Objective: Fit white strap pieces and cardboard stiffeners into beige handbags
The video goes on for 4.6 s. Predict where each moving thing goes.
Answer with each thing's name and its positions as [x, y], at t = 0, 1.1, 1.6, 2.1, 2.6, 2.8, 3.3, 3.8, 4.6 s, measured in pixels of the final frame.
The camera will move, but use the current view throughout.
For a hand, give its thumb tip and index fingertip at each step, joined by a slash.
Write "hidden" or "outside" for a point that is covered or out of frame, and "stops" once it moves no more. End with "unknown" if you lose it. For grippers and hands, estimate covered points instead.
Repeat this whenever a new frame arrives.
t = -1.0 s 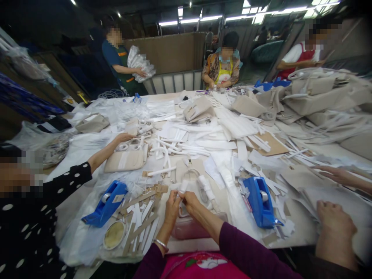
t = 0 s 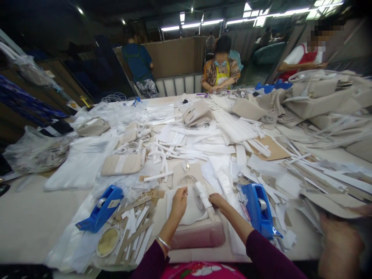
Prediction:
beige handbag: [194, 215] [197, 210] [196, 218] [193, 212] [195, 209] [197, 208] [201, 211] [203, 214] [203, 210]
right hand: [207, 202]/[210, 202] [175, 213]/[175, 202] [209, 188]/[212, 183] unknown

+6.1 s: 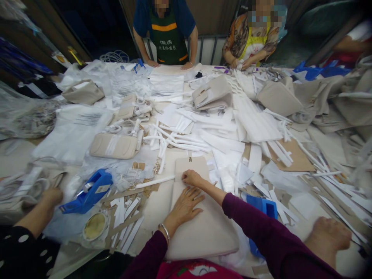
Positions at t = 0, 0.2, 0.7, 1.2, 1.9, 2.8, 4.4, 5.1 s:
beige handbag: [198, 215] [198, 216] [197, 209] [197, 210] [196, 209] [195, 204] [192, 205] [195, 217]
thin white protective sheet: hidden hidden hidden hidden hidden hidden [145, 156] [194, 200]
left hand: [201, 211]/[204, 198] [184, 198]/[188, 186] [182, 192]/[185, 192] [183, 189]/[185, 181] [193, 200]/[196, 187] [192, 202]/[197, 190] [194, 205]/[195, 196] [190, 204]/[191, 193]
right hand: [186, 182]/[183, 181] [194, 187]/[192, 185] [197, 189]/[194, 192] [197, 184]/[192, 182] [196, 182]/[194, 183] [202, 153]/[199, 154] [154, 148]/[157, 150] [209, 213]/[196, 209]

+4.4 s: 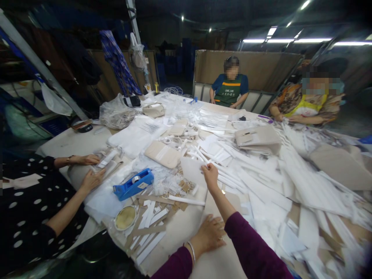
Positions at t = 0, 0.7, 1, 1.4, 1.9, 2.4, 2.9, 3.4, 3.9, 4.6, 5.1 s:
beige handbag: [224, 244] [229, 260] [229, 260] [228, 259] [229, 255] [230, 255] [228, 254] [228, 255] [228, 254] [229, 252] [230, 252]
thin white protective sheet: [194, 170] [237, 236] [236, 242] [231, 238] [228, 230] [226, 231] stops
right hand: [203, 167]/[205, 169] [254, 262]/[239, 248] [246, 267]/[234, 254] [237, 267]/[228, 255] [228, 231]/[224, 218] [227, 229]/[224, 216] [226, 230]/[231, 219] [228, 234]/[232, 220] [230, 232]/[233, 220] [235, 220]/[231, 214] [234, 221]/[230, 216]

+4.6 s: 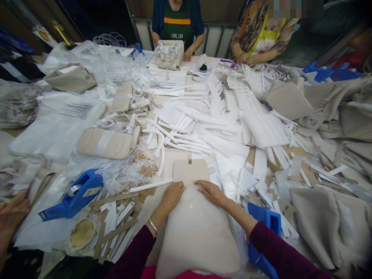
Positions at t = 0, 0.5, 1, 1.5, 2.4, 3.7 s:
beige handbag: [196, 222] [197, 221] [197, 219] [197, 224] [195, 226] [195, 231]
left hand: [184, 188]/[183, 191] [176, 187]/[182, 188] [190, 206]/[197, 193] [191, 209]/[197, 194] [194, 210]/[190, 187] [194, 215]/[190, 193]
right hand: [199, 190]/[196, 185] [199, 191]/[196, 186] [221, 179]/[219, 178] [251, 165]/[253, 159] [192, 191]/[190, 187] [188, 191]/[190, 189]

